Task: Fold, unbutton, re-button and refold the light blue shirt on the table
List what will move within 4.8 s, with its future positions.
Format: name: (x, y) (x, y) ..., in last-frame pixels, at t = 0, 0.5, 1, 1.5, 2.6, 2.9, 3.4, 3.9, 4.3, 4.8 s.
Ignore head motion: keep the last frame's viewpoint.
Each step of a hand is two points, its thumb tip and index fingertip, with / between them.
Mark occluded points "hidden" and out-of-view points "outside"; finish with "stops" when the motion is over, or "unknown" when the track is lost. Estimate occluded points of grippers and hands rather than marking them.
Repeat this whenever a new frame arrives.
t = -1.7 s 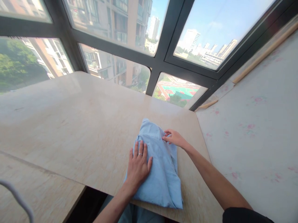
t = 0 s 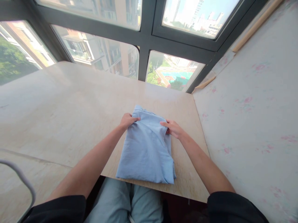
light blue shirt: (148, 147) (152, 145) (152, 144) (153, 144) (150, 152) (150, 150) (148, 152) stops
right hand: (159, 124)/(160, 123) (164, 123)/(167, 124) (164, 126)/(166, 131) (166, 127)/(169, 131) (162, 125)/(161, 128) (165, 128)/(161, 130) (151, 118)/(151, 119) (152, 120)/(162, 121) (157, 115)/(159, 119) (148, 124)/(149, 121)

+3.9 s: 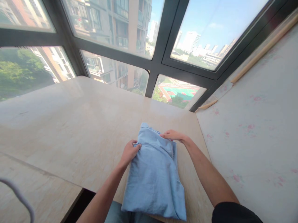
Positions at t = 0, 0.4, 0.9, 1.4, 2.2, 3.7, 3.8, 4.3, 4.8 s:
light blue shirt: (154, 173) (155, 174) (154, 173) (155, 174) (156, 170) (156, 169) (156, 168) (156, 167) (158, 167)
right hand: (159, 138)/(169, 139) (164, 133)/(165, 136) (156, 141)/(157, 138) (158, 133)/(159, 137) (165, 139)/(164, 139) (174, 164)/(177, 170) (175, 162)/(178, 168) (175, 160)/(176, 164) (178, 164)/(180, 164)

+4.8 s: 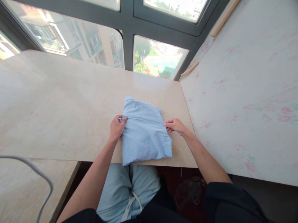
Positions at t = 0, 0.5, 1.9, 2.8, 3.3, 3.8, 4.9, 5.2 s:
left hand: (126, 117)/(124, 117) (122, 122)/(120, 123) (139, 149)/(131, 135) (148, 145)/(146, 131) (148, 144)/(147, 131) (141, 139)/(145, 133) (138, 139)/(144, 136) (137, 138)/(142, 135)
right hand: (162, 127)/(164, 127) (168, 138)/(171, 140) (165, 151)/(160, 150) (168, 161)/(163, 161) (170, 160)/(165, 160) (163, 161)/(157, 158) (158, 160)/(161, 165) (162, 173)/(172, 177)

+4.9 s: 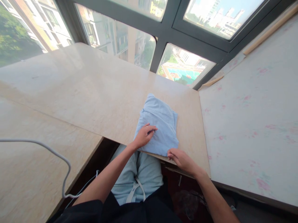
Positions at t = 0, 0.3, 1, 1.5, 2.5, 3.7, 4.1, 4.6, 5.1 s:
left hand: (153, 132)/(159, 131) (153, 130)/(157, 129) (141, 131)/(137, 128) (146, 133)/(141, 129) (144, 113)/(141, 113) (144, 125)/(144, 132) (140, 132)/(139, 138) (142, 140)/(141, 146) (139, 142)/(138, 149)
right hand: (168, 154)/(169, 160) (170, 166)/(178, 173) (159, 121)/(162, 113) (164, 111)/(167, 106) (156, 97)/(155, 94) (151, 100)/(152, 99) stops

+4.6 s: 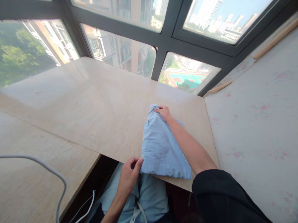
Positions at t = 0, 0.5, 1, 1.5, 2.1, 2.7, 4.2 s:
light blue shirt: (162, 146) (161, 145) (162, 144) (160, 146) (158, 149) (157, 148) (156, 145)
left hand: (143, 158)/(142, 165) (140, 161)/(139, 169) (144, 162)/(145, 166) (141, 165)/(139, 171) (135, 167)/(133, 173) (136, 166)/(134, 166) (136, 163)/(135, 165)
right hand: (153, 110)/(155, 109) (153, 109)/(155, 109) (159, 107)/(165, 111) (164, 115)/(168, 115) (172, 128)/(173, 124) (169, 131)/(177, 136) (175, 141)/(174, 143)

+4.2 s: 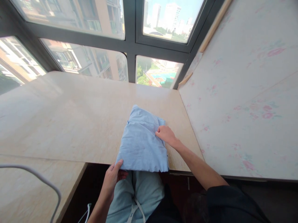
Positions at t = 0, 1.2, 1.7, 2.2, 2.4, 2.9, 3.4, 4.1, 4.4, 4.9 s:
left hand: (124, 161)/(123, 164) (127, 159)/(124, 156) (125, 137)/(125, 139) unknown
right hand: (158, 133)/(158, 135) (156, 122)/(157, 122) (162, 134)/(164, 131) (145, 132)/(148, 121) (143, 131)/(146, 122) (149, 138)/(150, 127) (140, 115)/(142, 108) (138, 113)/(138, 107) stops

